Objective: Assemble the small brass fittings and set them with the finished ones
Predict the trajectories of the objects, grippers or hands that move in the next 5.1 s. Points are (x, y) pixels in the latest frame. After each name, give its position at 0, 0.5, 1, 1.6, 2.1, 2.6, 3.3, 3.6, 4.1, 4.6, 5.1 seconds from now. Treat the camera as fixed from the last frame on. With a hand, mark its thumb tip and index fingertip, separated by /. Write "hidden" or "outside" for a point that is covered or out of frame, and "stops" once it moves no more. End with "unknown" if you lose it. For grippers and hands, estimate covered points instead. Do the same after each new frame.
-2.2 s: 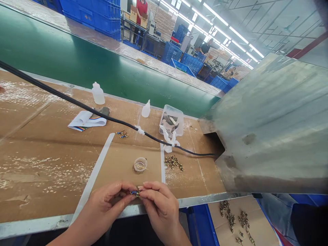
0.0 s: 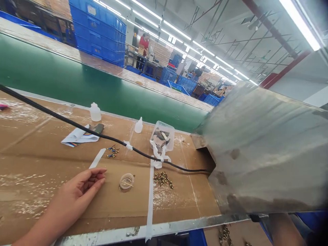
small blue stem piece: hidden hidden (144, 212) (119, 207) (113, 203) (111, 195) (112, 194) (113, 195) (112, 195) (111, 195) (112, 199)
wooden toothpick applicator: (129, 182) (129, 182) (129, 182) (129, 182) (129, 182) (129, 182) (129, 184) (132, 184) (121, 194) (114, 200) (119, 196)

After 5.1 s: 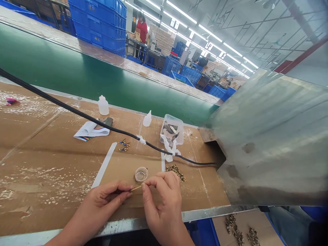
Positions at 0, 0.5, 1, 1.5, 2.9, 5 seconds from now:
wooden toothpick applicator: (137, 188) (138, 187) (139, 186) (143, 176) (136, 191) (144, 176)
left hand: (130, 193)/(134, 192) (130, 192)/(133, 191) (130, 193)/(134, 192) (130, 191)/(130, 188) (129, 191)/(127, 189) unknown
right hand: (150, 187)/(145, 189) (152, 188)/(147, 190) (154, 184)/(149, 187) (150, 178)/(145, 179) (149, 195)/(144, 196) (171, 177)/(167, 174)

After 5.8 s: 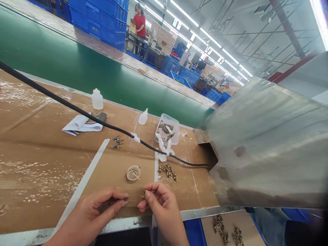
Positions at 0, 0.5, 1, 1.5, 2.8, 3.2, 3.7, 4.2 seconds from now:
small blue stem piece: (126, 199) (126, 202) (127, 203) (127, 203) (129, 211) (128, 212) (129, 213) (128, 209)
small brass fitting: (144, 195) (133, 201) (130, 202) (129, 202) (132, 209) (131, 209) (132, 210) (131, 206)
left hand: (123, 202)/(127, 200) (125, 204)/(130, 205) (124, 206)/(130, 206) (125, 206)/(130, 207) (121, 211)/(128, 220) (122, 209)/(128, 219) stops
right hand: (147, 191)/(143, 190) (135, 201)/(133, 200) (133, 203)/(131, 204) (132, 204)/(129, 205) (135, 211)/(132, 218) (132, 211)/(132, 216) (131, 211)/(132, 216) (132, 209)/(132, 213)

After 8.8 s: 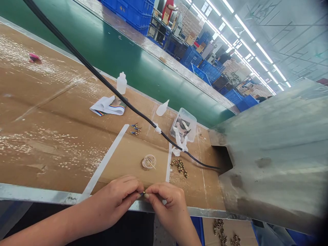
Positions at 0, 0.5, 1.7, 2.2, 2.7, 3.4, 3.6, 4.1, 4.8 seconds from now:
left hand: (136, 193)/(140, 201) (136, 193)/(141, 202) (136, 192)/(141, 201) (137, 192)/(141, 201) (137, 192)/(141, 201) (137, 192)/(141, 201) (137, 192)/(141, 200) (140, 189)/(141, 195) (142, 187)/(143, 194)
right hand: (149, 194)/(142, 198) (148, 194)/(141, 198) (149, 195)/(141, 198) (149, 195)/(142, 199) (149, 195)/(142, 200) (149, 195)/(143, 200) (149, 195)/(144, 199) (148, 189)/(146, 192) (148, 189)/(146, 191)

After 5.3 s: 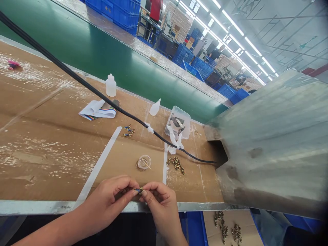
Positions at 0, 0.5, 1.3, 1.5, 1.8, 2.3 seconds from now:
left hand: (135, 191)/(136, 198) (136, 188)/(141, 191) (136, 190)/(138, 189) (135, 190)/(138, 188) (135, 191)/(138, 191) (134, 190)/(138, 193)

